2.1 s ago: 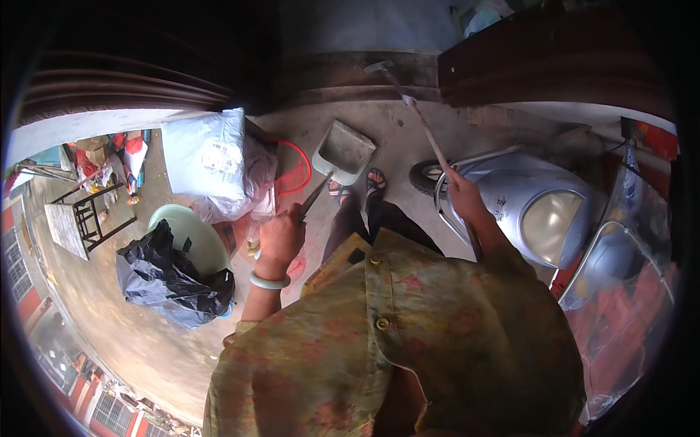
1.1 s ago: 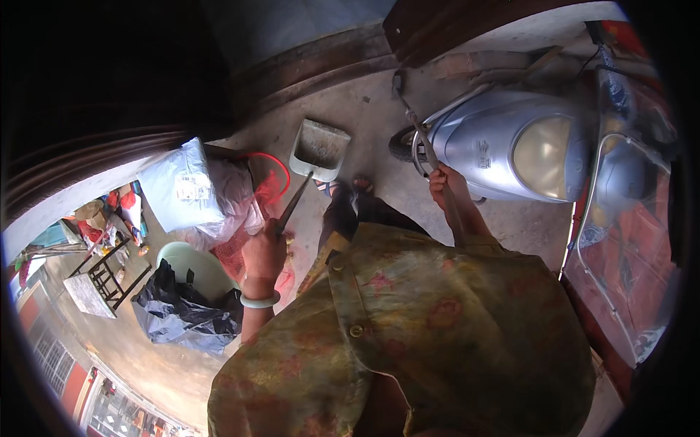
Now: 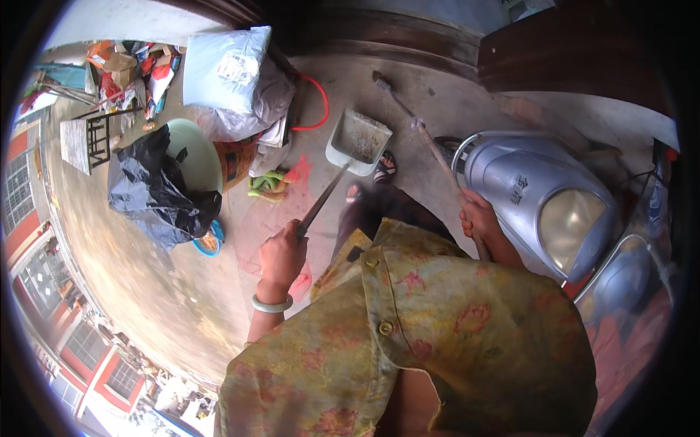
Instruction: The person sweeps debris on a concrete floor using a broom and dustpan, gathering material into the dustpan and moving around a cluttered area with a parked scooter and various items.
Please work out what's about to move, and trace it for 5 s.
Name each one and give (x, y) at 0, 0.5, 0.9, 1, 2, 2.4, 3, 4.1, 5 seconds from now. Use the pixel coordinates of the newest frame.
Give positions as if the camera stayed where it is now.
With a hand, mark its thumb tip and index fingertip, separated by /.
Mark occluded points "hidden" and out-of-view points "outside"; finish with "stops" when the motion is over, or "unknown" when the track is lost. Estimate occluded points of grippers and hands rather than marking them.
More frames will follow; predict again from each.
long-handled broom: (425, 134) (395, 161) (374, 192) (382, 161) (343, 223) (370, 189) (343, 255) (335, 279) (333, 288)
pale green long-handled dustpan: (357, 145) (326, 199) (295, 244) (292, 253) (290, 274) (292, 273) (289, 274) (287, 281) (281, 292)
red mesh bag: (273, 216) (268, 264) (256, 299) (256, 303) (259, 319) (258, 315) (256, 311) (261, 311) (259, 315)
left hand: (304, 239)/(298, 228) (295, 282)/(289, 273) (279, 313)/(273, 306) (277, 316)/(271, 309) (277, 324)/(271, 318) (278, 315)/(273, 308) (279, 314)/(274, 307) (282, 312)/(277, 309) (286, 312)/(279, 308)
right hand: (462, 198)/(460, 188) (423, 215)/(423, 203) (410, 242)/(411, 227) (404, 198)/(405, 183) (388, 261)/(382, 249) (403, 231)/(402, 218) (391, 291)/(386, 279) (378, 316)/(374, 304) (374, 323)/(371, 312)

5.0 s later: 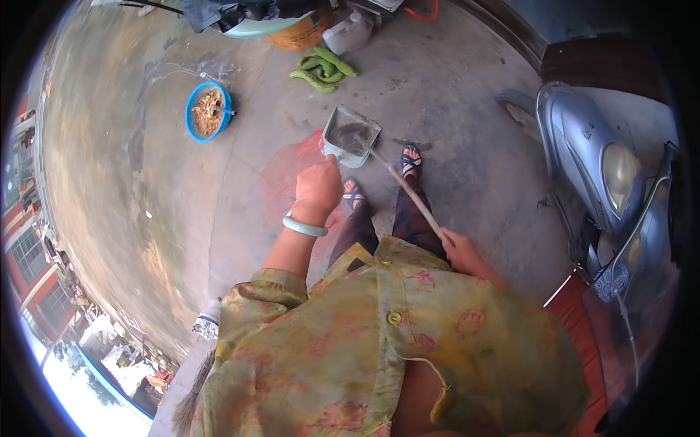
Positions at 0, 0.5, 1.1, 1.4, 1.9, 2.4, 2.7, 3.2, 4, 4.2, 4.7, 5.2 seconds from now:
long-handled broom: (398, 178) (462, 163) (474, 164) (395, 195) (399, 153) (349, 184) (319, 140) (355, 162) (340, 203) (327, 183) (325, 183) (317, 159)
pale green long-handled dustpan: (349, 139) (350, 144) (330, 160) (319, 168) (305, 176) (287, 184) (286, 183) (274, 202) (270, 218) (269, 219) stops
red mesh bag: (287, 175) (270, 182) (248, 200) (248, 208) (236, 222) (231, 226) (232, 233) (235, 267) (233, 282) (231, 281) stops
left hand: (338, 177)/(329, 169) (308, 189)/(305, 175) (282, 219)/(280, 205) (286, 215)/(283, 206) (270, 227)/(266, 213) (265, 217)/(264, 206) (265, 231)/(261, 219) (264, 272)/(254, 260) (260, 275)/(252, 266) (257, 271)/(250, 263) (255, 266)/(250, 258) (255, 266)/(251, 258)
right hand: (445, 238)/(442, 224) (480, 225)/(480, 214) (472, 200)/(475, 192) (433, 247)/(430, 234) (421, 208)/(421, 194) (405, 236)/(398, 222) (361, 172)/(356, 158) (402, 208)/(396, 194) (390, 229)/(385, 217) (388, 222)/(381, 209) (375, 211)/(370, 199) (381, 189)/(374, 174)

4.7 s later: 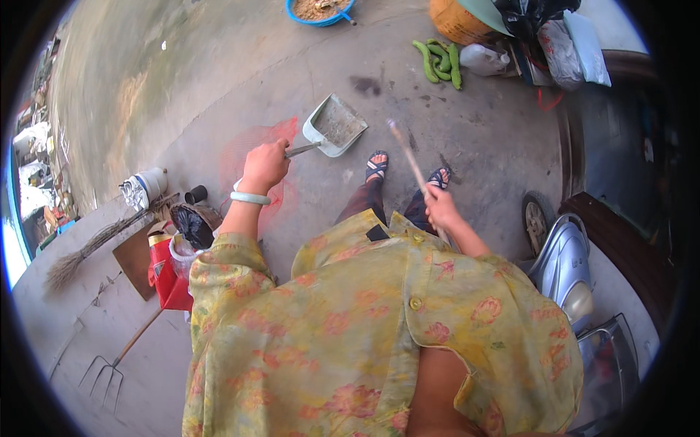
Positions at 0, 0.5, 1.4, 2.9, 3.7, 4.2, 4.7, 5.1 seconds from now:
long-handled broom: (401, 141) (422, 119) (411, 134) (378, 134) (255, 201) (243, 189) (315, 115) (297, 120)
pale green long-handled dustpan: (334, 128) (334, 127) (321, 128) (313, 197) (263, 256) (279, 268) (277, 258) (265, 248)
red mesh bag: (243, 156) (246, 151) (248, 160) (281, 281) (286, 324) (307, 327) (314, 310) (298, 306)
red plastic string: hidden hidden hidden (226, 202) (226, 202) (223, 210) (268, 152) (264, 155)
left hand: (284, 159)/(284, 148) (286, 159)/(285, 148) (288, 160)/(288, 154) (308, 273)/(299, 266) (304, 317)/(293, 314) (325, 322)/(315, 319) (320, 316)/(312, 314) (309, 314)/(301, 312)
right hand: (426, 196)/(425, 184) (455, 183)/(453, 169) (453, 204)/(450, 188) (445, 173)/(435, 156) (296, 199)/(288, 191) (286, 167)/(277, 162) (417, 107)/(399, 93) (403, 119)/(375, 106)

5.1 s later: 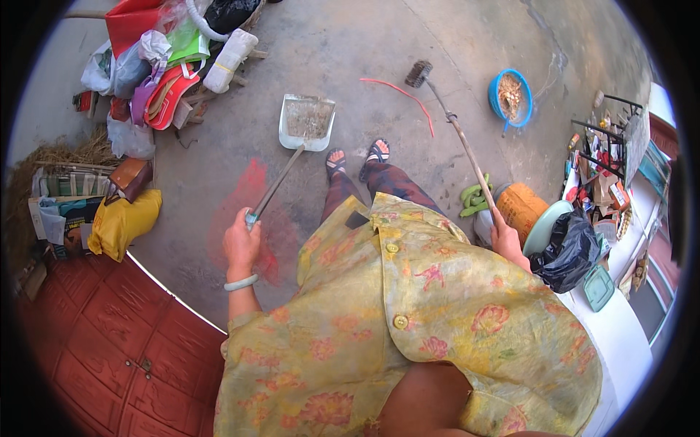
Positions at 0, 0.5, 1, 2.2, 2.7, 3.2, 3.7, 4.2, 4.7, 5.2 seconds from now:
long-handled broom: (459, 132) (408, 127) (396, 103) (351, 69) (455, 140) (432, 68) (473, 170) (377, 126) (474, 174) (459, 105)
pale green long-handled dustpan: (306, 126) (298, 139) (284, 154) (288, 151) (301, 141) (313, 133) (306, 136) (287, 151) (289, 149) (350, 101)
red mesh bag: (254, 202) (244, 210) (236, 224) (231, 225) (238, 206) (240, 196) (235, 199) (223, 216) (219, 202) (243, 118)
red plastic string: (408, 94) (381, 84) (280, 67) stops
left hand: (257, 222)/(248, 210) (256, 229)/(247, 218) (255, 238)/(246, 225) (254, 240)/(246, 227) (257, 227)/(250, 213) (257, 220)/(251, 204) (252, 223)/(247, 208) (236, 238)/(230, 224) (234, 226)/(229, 211) (245, 155)/(246, 135)
right hand: (493, 229)/(495, 207) (460, 217)/(460, 197) (456, 200)/(456, 176) (386, 119)/(387, 105) (490, 217)/(490, 202) (461, 138)/(462, 123) (493, 248)/(497, 234) (443, 193)/(439, 174) (507, 249)/(509, 233) (470, 176)/(473, 162)

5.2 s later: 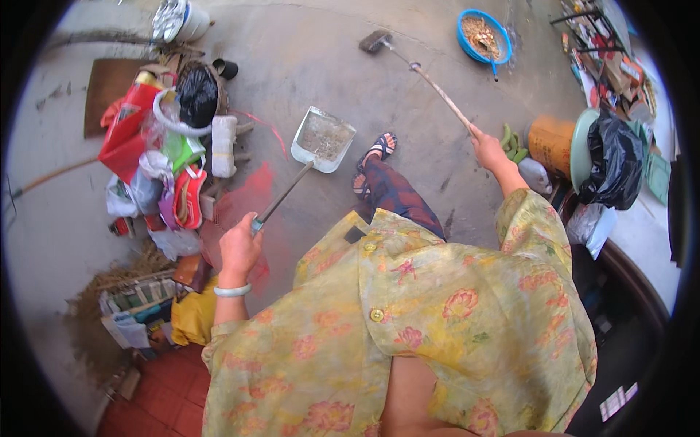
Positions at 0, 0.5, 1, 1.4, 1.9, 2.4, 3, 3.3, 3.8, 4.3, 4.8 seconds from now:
long-handled broom: (429, 80) (486, 141) (469, 121) (468, 171) (413, 154) (432, 165) (414, 174) (462, 220) (385, 162) (411, 210) (364, 176)
pale green long-handled dustpan: (322, 142) (353, 74) (396, 55) (417, 50) (437, 69) (442, 77) (438, 90) (441, 95) (438, 99) (426, 110) (410, 104)
red mesh bag: (243, 204) (262, 107) (302, 34) (348, 2) (411, 14) (422, 10) (417, 7) (425, 6) (419, 26) (403, 34) (391, 21)
left hand: (260, 231)/(253, 216) (265, 140)/(265, 126) (292, 63)/(299, 49) (350, 33)/(358, 29) (430, 52)/(429, 54) (439, 47)/(440, 49) (426, 45)/(431, 46) (426, 42)/(432, 45) (425, 44)/(431, 43) (423, 38)/(430, 37) (416, 28)/(420, 27)
right hand: (477, 143)/(473, 127) (523, 230)/(523, 212) (480, 206)/(485, 191) (444, 253)/(454, 243) (357, 203)/(374, 198) (366, 211)/(380, 210) (340, 228)/(353, 226) (429, 218)/(432, 222) (352, 180)/(367, 179) (351, 227)/(364, 228) (313, 194)/(329, 189)

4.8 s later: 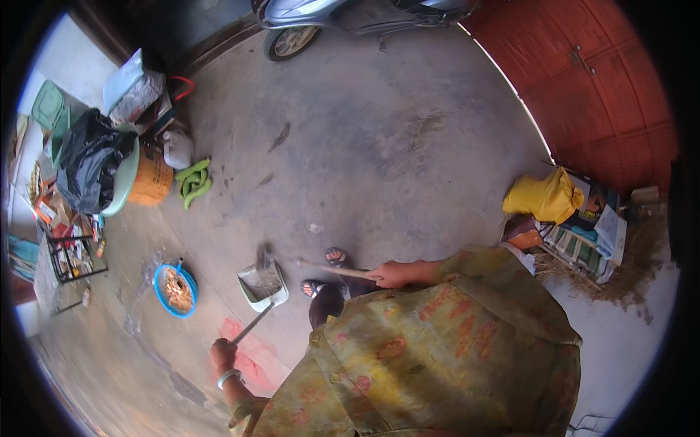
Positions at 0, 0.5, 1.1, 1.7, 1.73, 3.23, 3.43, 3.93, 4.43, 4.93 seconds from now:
long-handled broom: (331, 269) (356, 247) (450, 218) (474, 189) (473, 190) (464, 57) (451, 62) (428, 62) (388, 48) (420, 49)
pale green long-handled dustpan: (264, 287) (276, 291) (297, 265) (408, 142) (414, 136) (453, 74) (452, 74) (448, 82) (437, 85) (440, 87)
red mesh bag: (249, 358) (246, 344) (293, 281) (359, 192) (365, 183) (474, 105) (485, 110) (500, 117) (495, 118) (493, 116)
left hand: (234, 346)/(230, 344) (236, 345)/(236, 349) (237, 315)/(236, 321) (349, 178)/(341, 174) (355, 169)/(346, 166) (472, 99)/(462, 102) (485, 105)/(475, 109) (510, 120)/(504, 124) (510, 117)/(505, 121) (512, 116)/(507, 120)
right hand: (378, 283)/(364, 274) (398, 294)/(393, 281) (458, 283)/(457, 272) (481, 249)/(480, 243) (479, 249)/(478, 244) (498, 80)/(498, 84) (487, 80)/(489, 84) (476, 67)/(477, 68) (426, 48)/(428, 51) (480, 57)/(481, 59)

